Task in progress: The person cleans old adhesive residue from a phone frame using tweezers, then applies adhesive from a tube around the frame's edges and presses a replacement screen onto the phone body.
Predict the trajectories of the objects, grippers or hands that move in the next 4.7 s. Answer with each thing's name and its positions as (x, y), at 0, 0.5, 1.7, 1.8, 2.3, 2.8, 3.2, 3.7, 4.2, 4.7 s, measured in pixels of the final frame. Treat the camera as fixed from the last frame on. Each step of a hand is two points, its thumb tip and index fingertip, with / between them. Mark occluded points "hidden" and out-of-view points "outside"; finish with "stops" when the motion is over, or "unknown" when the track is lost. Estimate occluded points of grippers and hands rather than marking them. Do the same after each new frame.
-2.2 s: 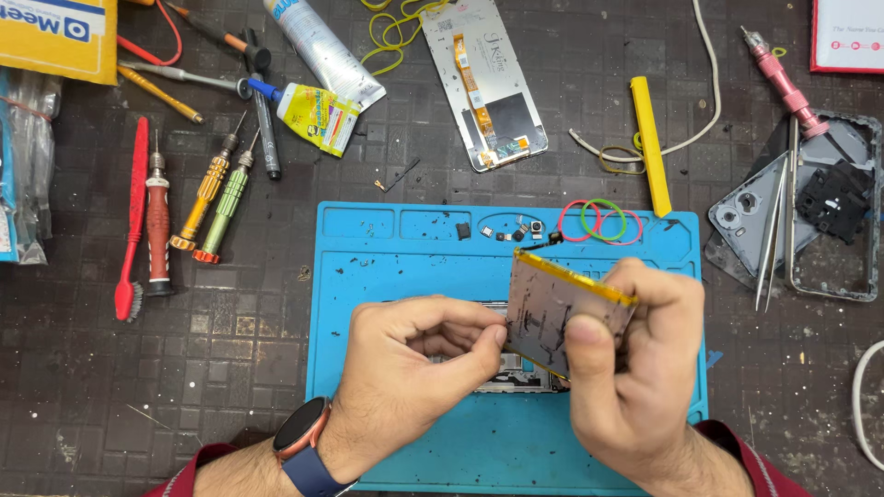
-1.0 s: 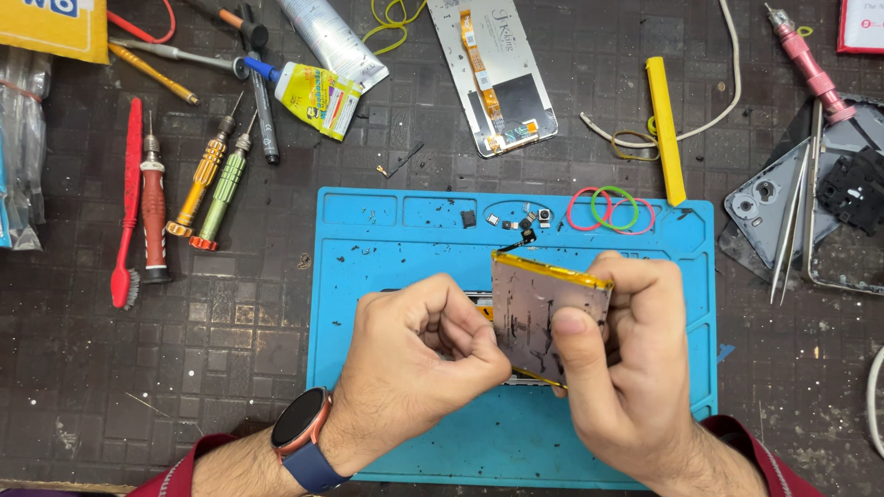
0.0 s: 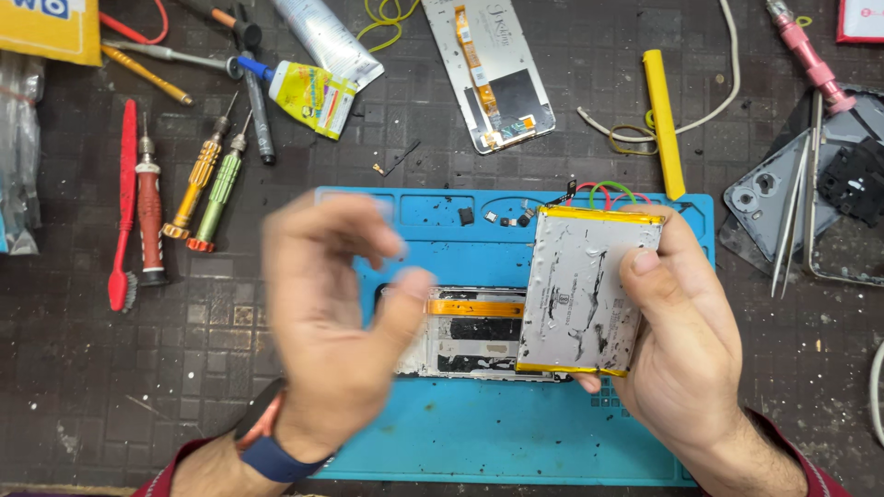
silver phone battery with yellow edges: (587, 291) (561, 317) (499, 276) (498, 270) (506, 276) (514, 302) (526, 276) (526, 273) (661, 217) (664, 183)
black and silver phone frame: (477, 333) (477, 333) (477, 333) (477, 333) (477, 333) (477, 333) (477, 333) (477, 333) (477, 333) (496, 337)
left hand: (437, 273)/(379, 216) (518, 380)/(486, 240) (497, 319)/(473, 235) (488, 313)/(473, 242) (494, 317)/(477, 266) (495, 333)/(476, 251) (466, 298)/(477, 237) (463, 290)/(489, 239) (515, 374)/(504, 264) (504, 399)/(518, 294)
right hand: (651, 257)/(604, 214) (596, 282)/(567, 259) (537, 341)/(510, 275) (542, 335)/(516, 269) (537, 316)/(537, 260) (561, 293)/(551, 280) (576, 274)/(561, 258) (577, 269)/(564, 263) (693, 207)/(654, 186) (686, 170)/(682, 142)

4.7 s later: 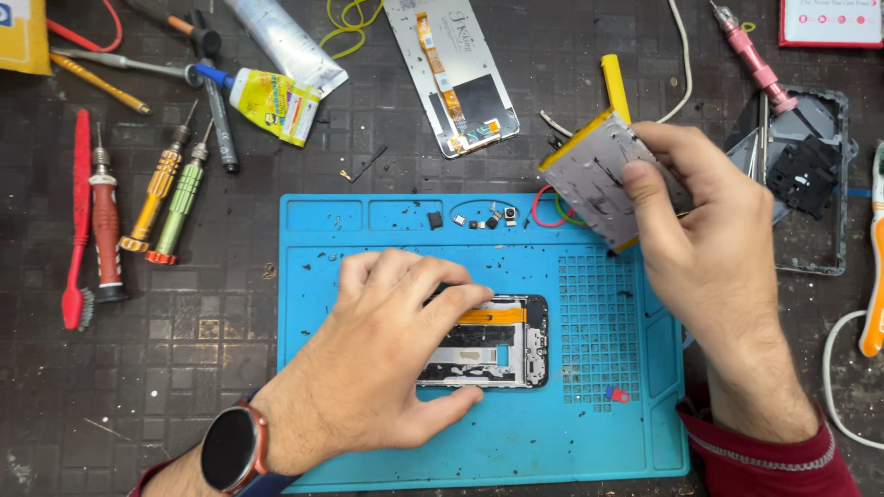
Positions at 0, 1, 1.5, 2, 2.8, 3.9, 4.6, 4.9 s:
silver phone battery with yellow edges: (608, 182) (614, 187) (603, 189) (600, 194) (701, 186) (684, 194) stops
black and silver phone frame: (459, 340) (477, 343) (464, 345) (464, 345) (464, 345) (462, 330) (563, 288) (585, 325)
left hand: (471, 401)/(481, 296) (480, 345)/(475, 326) (399, 270)/(386, 269) (325, 179)/(294, 194) (331, 194)/(299, 184) (450, 367)/(412, 197) (455, 342)/(498, 290) (429, 306)/(458, 268)
right hand: (636, 170)/(632, 143) (647, 158)/(639, 152) (617, 174)/(624, 147) (630, 172)/(625, 143) (773, 141)/(749, 150) (497, 386)/(487, 268) (531, 433)/(528, 251) (518, 407)/(526, 237)

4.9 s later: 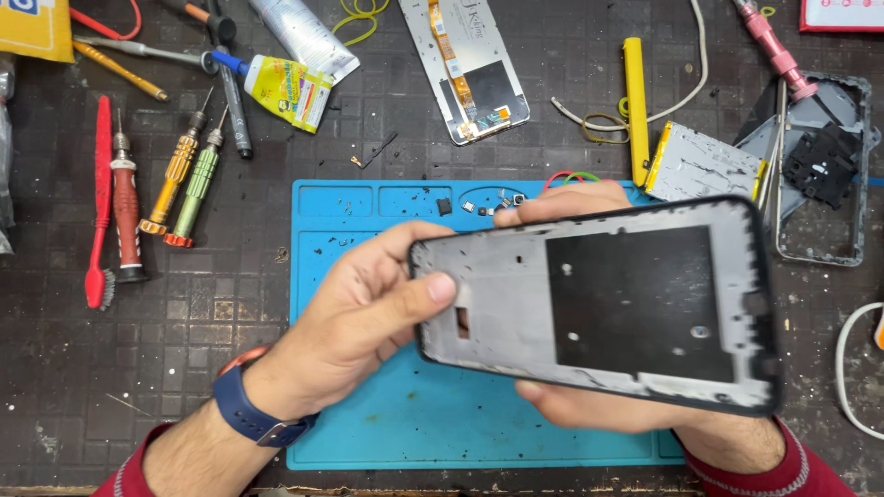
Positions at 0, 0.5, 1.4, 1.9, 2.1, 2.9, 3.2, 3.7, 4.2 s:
black and silver phone frame: (591, 304) (524, 303) (504, 316) (500, 312) (501, 313) (499, 310) (499, 307) (503, 307) (497, 302)
left hand: (437, 284)/(467, 250) (446, 287)/(462, 258) (460, 302)/(467, 283) (459, 300)/(463, 283) (458, 299)/(465, 283) (454, 296)/(461, 277) (455, 294)/(460, 276) (454, 294)/(461, 274) (456, 289)/(459, 262)
right hand: (523, 383)/(533, 215) (702, 178)/(719, 91) (512, 282)/(515, 265) (515, 267)/(522, 251) (538, 238)/(546, 227) (512, 273)/(524, 261) (517, 259)/(526, 249) (623, 177)/(613, 198) (528, 271)/(526, 258)

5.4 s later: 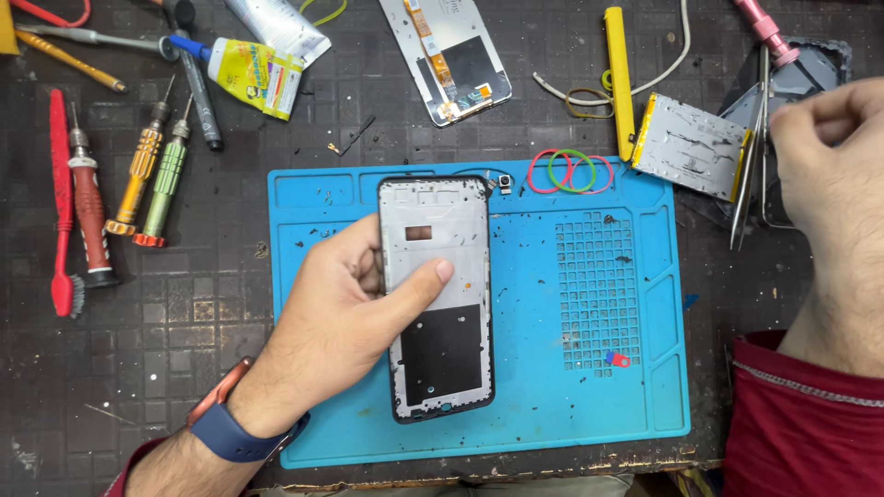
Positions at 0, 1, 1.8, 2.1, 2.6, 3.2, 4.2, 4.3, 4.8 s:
black and silver phone frame: (437, 298) (430, 300) (294, 188) (309, 196) (418, 290) (432, 303) (427, 287) stops
metal tweezers: (746, 177) (746, 177) (748, 153) (748, 146) (684, 154) (543, 172) (516, 213) stops
left hand: (442, 273)/(454, 233) (434, 276)/(424, 245) (235, 172)/(223, 119) (252, 174)/(242, 124) (413, 255)/(411, 205) (440, 279)/(440, 237) (430, 260)/(424, 229) stops
right hand: (786, 99)/(799, 106) (747, 124)/(749, 111) (750, 169)/(780, 142) (749, 186)/(781, 146) (807, 119)/(798, 118) (534, 193)/(533, 182) (507, 249)/(508, 226) (507, 249)/(509, 224) (500, 262)/(508, 231)

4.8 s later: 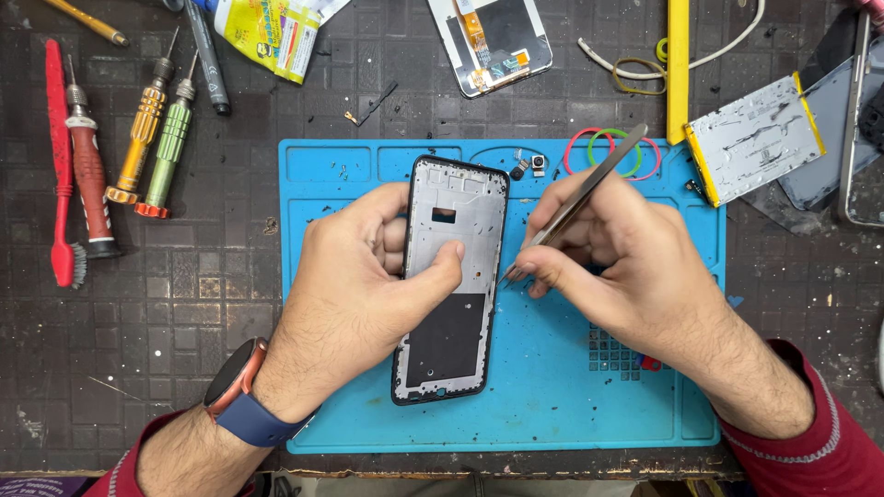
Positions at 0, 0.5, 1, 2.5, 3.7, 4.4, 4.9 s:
black and silver phone frame: (450, 280) (449, 278) (450, 278) (447, 278) (440, 218) (448, 223) (438, 206)
metal tweezers: (576, 204) (572, 201) (570, 211) (643, 189) (532, 375) (482, 373) outside
left hand: (457, 253)/(451, 213) (454, 251)/(451, 212) (458, 250)/(454, 210) (450, 243)/(447, 201) (431, 217)/(418, 174) (445, 221)/(418, 175) (422, 207)/(421, 162)
right hand: (534, 255)/(544, 221) (527, 254)/(528, 242) (518, 266)/(523, 255) (584, 237)/(576, 236) (497, 320)/(486, 292) (499, 327)/(486, 305) (810, 165)/(771, 187)

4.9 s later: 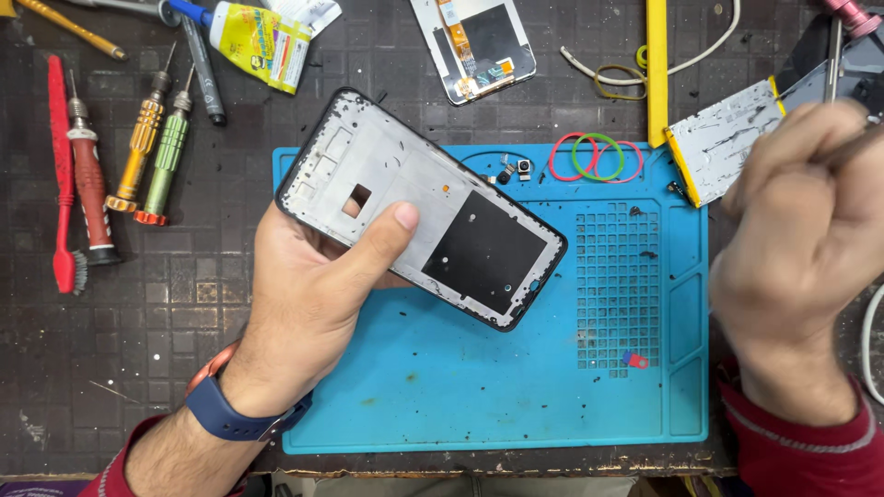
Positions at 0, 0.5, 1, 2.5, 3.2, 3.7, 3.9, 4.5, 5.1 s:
black and silver phone frame: (421, 210) (431, 224) (532, 250) (443, 251) (446, 253) (448, 252) (456, 221) (429, 197) (427, 196)
metal tweezers: (843, 155) (685, 141) (781, 159) (688, 161) (681, 157) (681, 156) (678, 147) (565, 198) (566, 202)
left hand: (405, 211)/(404, 168) (412, 248)/(397, 197) (416, 289)/(406, 197) (421, 250)/(409, 237) (416, 249)/(411, 223) (416, 248)/(414, 230) (421, 238)/(418, 215) (428, 243)/(400, 215) (434, 248)/(405, 216)
right hand: (768, 166)/(737, 187) (607, 194)/(611, 161) (644, 199)/(647, 194) (650, 181)/(641, 169) (623, 182)/(629, 167) (643, 166)/(647, 147) (650, 163)/(633, 148) (533, 256)/(531, 219) (531, 253)/(534, 225)

